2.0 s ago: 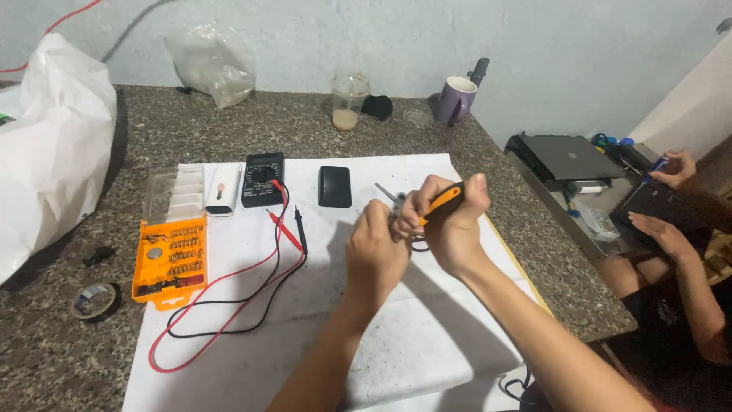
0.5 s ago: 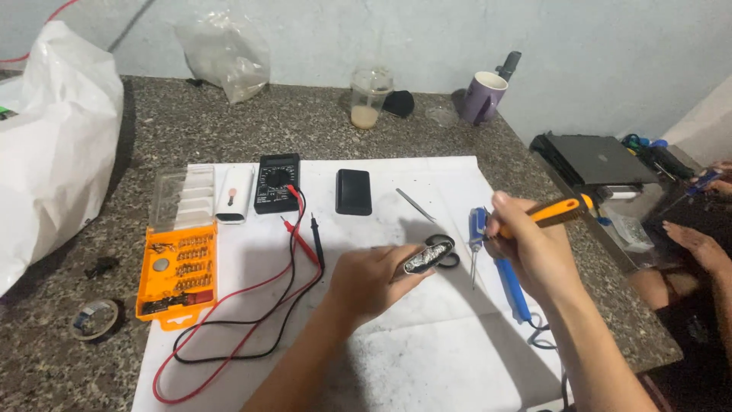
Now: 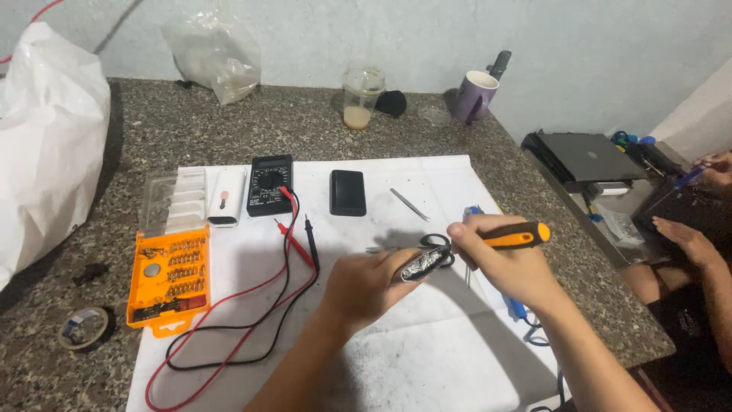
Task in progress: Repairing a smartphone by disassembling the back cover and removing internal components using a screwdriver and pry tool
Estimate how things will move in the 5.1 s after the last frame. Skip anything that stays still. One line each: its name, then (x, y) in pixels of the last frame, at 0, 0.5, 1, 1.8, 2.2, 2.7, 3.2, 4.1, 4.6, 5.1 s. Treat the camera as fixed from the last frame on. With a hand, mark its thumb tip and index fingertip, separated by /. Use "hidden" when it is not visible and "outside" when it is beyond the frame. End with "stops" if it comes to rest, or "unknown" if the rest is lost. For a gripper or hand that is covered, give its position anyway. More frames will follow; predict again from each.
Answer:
orange and black screwdriver: (503, 238) (510, 253) (532, 261) (524, 303) (516, 336) (510, 362) (491, 319) (488, 307) (478, 302) (473, 298)
rose gold power bank: (416, 265) (427, 273) (419, 275) (421, 285) (416, 312) (417, 317) (430, 315) (427, 311) stops
left hand: (422, 272)/(419, 250) (421, 294)/(424, 255) (419, 283)/(418, 263) (414, 296)/(422, 269) (428, 337)/(482, 323) (446, 383)/(454, 325) (460, 358)/(470, 300) (461, 352)/(469, 286) (446, 358)/(467, 287) (446, 356)/(464, 282)
right hand: (449, 225)/(458, 258) (458, 231)/(471, 276) (511, 239)/(489, 247) (529, 315)/(528, 295) (514, 351)/(491, 310) (510, 363)/(499, 369) (489, 320)/(455, 302) (479, 311)/(451, 294) (483, 313)/(456, 316) (478, 302)/(451, 312)

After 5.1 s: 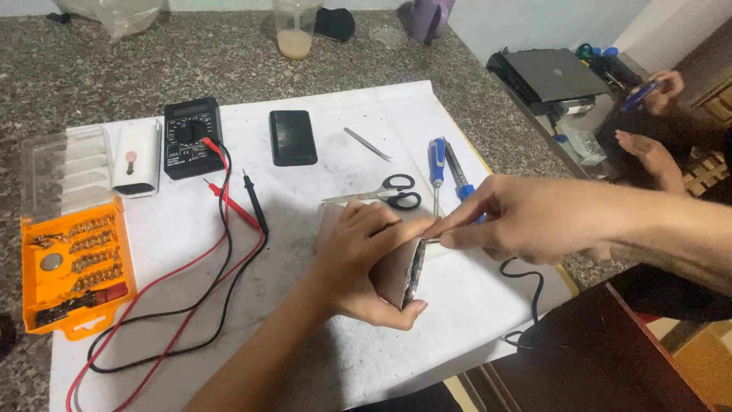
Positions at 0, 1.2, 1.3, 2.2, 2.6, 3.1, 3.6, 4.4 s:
orange and black screwdriver: (440, 240) (446, 230) (428, 223) (446, 229) (446, 230) (436, 228) (446, 255) (464, 304)
rose gold power bank: (384, 263) (375, 248) (373, 246) (374, 246) (373, 243) (382, 237) (387, 232) (374, 250)
left hand: (416, 307)/(429, 224) (411, 283)/(403, 204) (421, 286)/(400, 204) (392, 274)/(407, 202) (391, 274)/(408, 197) (405, 263)/(404, 198) (409, 239)/(401, 193) (400, 251)/(377, 226)
right hand: (447, 245)/(418, 258) (420, 226)/(417, 251) (421, 227)/(398, 243) (428, 231)/(396, 202) (429, 232)/(403, 200) (426, 230)/(401, 198) (410, 227)/(392, 200) (427, 303)/(403, 273)

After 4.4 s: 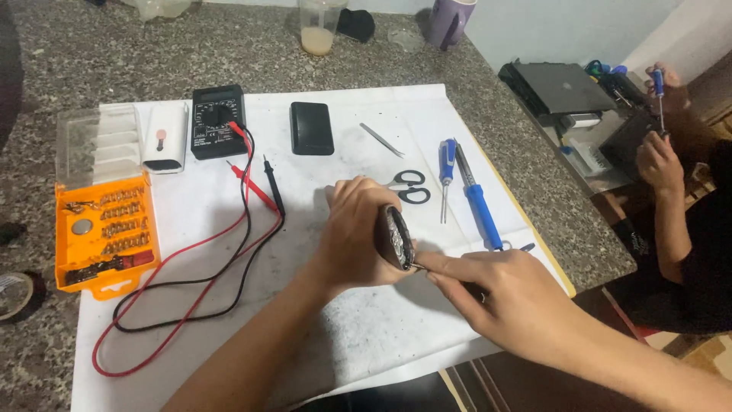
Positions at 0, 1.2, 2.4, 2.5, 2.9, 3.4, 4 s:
orange and black screwdriver: (471, 287) (461, 276) (455, 248) (455, 245) (453, 233) (424, 245) (364, 196)
rose gold power bank: (389, 233) (387, 233) (418, 207) (424, 207) (306, 186) (296, 194) (327, 222)
left hand: (413, 236)/(394, 210) (409, 240)/(394, 207) (407, 187)/(405, 187) (412, 185)/(411, 183) (341, 193)/(302, 164) (274, 145)/(293, 129) (299, 174)/(293, 166)
right hand: (436, 284)/(415, 256) (433, 281)/(410, 259) (448, 248)/(438, 231) (453, 244)/(443, 226) (452, 227)/(439, 203) (419, 208)/(402, 208) (345, 147)/(338, 153)

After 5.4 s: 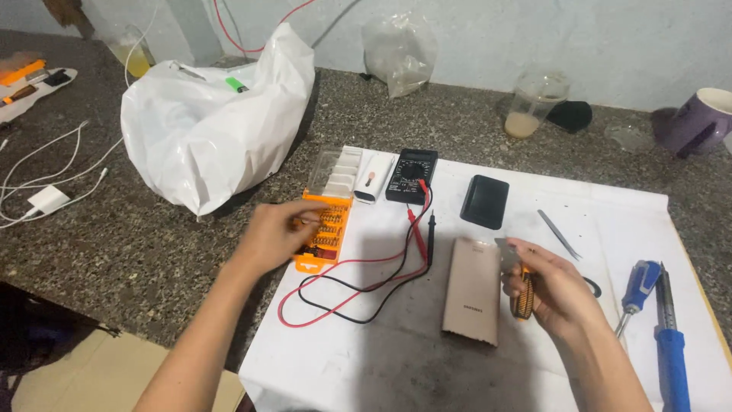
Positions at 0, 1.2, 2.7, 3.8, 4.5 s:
orange and black screwdriver: (522, 291) (523, 293) (520, 292) (295, 204) (305, 221)
left hand: (311, 228)/(325, 206) (327, 233)/(351, 224) (514, 280)/(516, 261) (293, 189)/(283, 173) (284, 207)/(286, 206)
right hand: (517, 247)/(507, 244) (513, 254)/(498, 249) (537, 229)/(482, 239) (517, 248)/(503, 250) (527, 244)/(514, 247)

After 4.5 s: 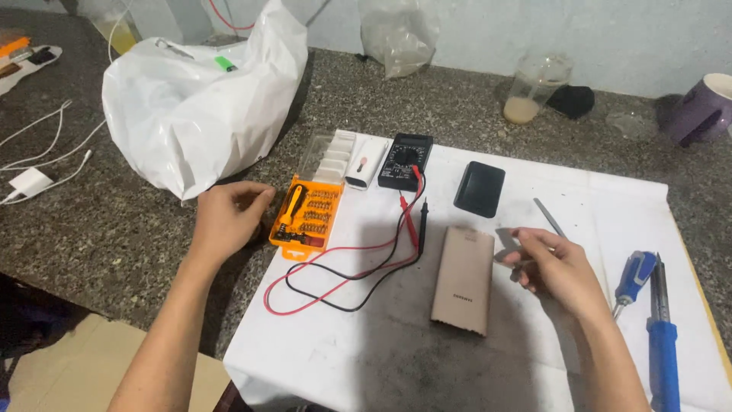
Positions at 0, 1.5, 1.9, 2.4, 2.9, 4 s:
white power bank: (365, 160) (364, 143) (451, 188) (485, 225) (484, 226) (520, 216)
left hand: (270, 192)/(274, 191) (366, 163)/(353, 141) (424, 207)/(412, 168) (444, 231)/(464, 202) (448, 213)/(453, 189) (484, 241)/(474, 208)
right hand: (521, 233)/(508, 236) outside/(443, 388) (515, 239)/(513, 210) (531, 229)/(520, 220) (534, 236)/(527, 207) (506, 221)/(516, 216)

